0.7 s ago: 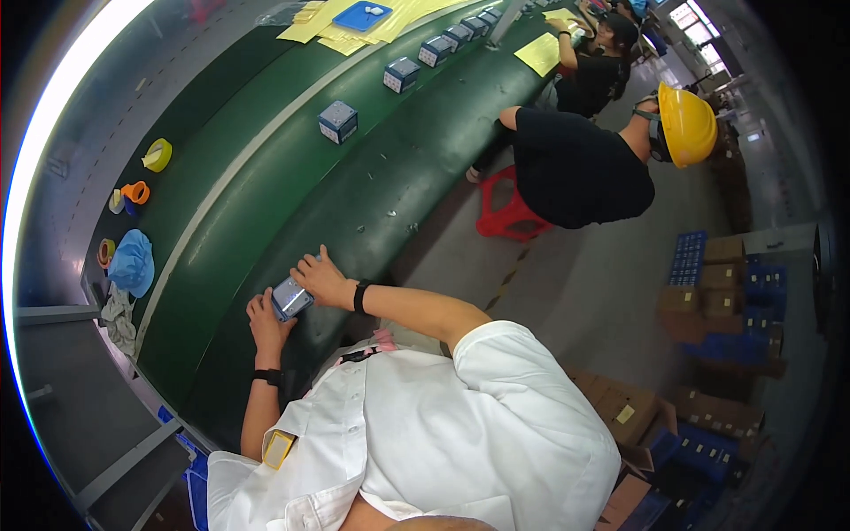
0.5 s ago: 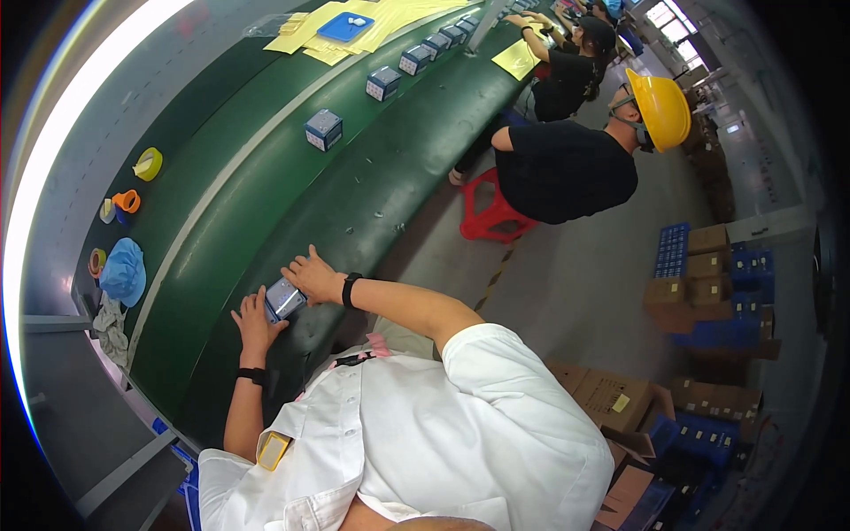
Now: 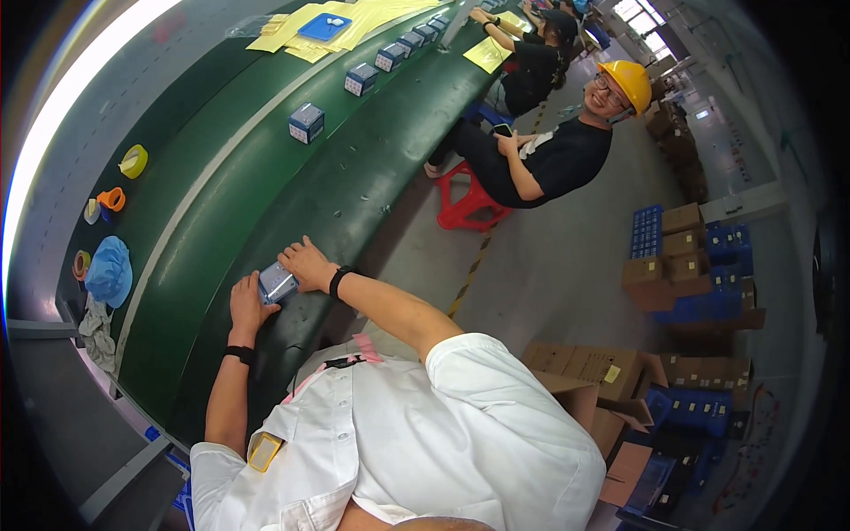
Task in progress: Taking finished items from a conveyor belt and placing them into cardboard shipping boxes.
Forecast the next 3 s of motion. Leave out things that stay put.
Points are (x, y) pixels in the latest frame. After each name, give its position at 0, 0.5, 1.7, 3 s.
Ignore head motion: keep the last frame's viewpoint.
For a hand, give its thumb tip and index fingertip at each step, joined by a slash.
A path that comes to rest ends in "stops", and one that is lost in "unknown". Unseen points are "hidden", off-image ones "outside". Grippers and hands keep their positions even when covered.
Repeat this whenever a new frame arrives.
row of small blue product boxes: (276, 281) (300, 313) (347, 294) (551, 428)
left hand: (276, 313)/(256, 274) (294, 338)/(282, 301) (331, 316)/(332, 280) (547, 421)/(565, 409)
right hand: (302, 288)/(285, 262) (324, 318)/(311, 292) (374, 298)/(368, 274) (549, 446)/(564, 430)

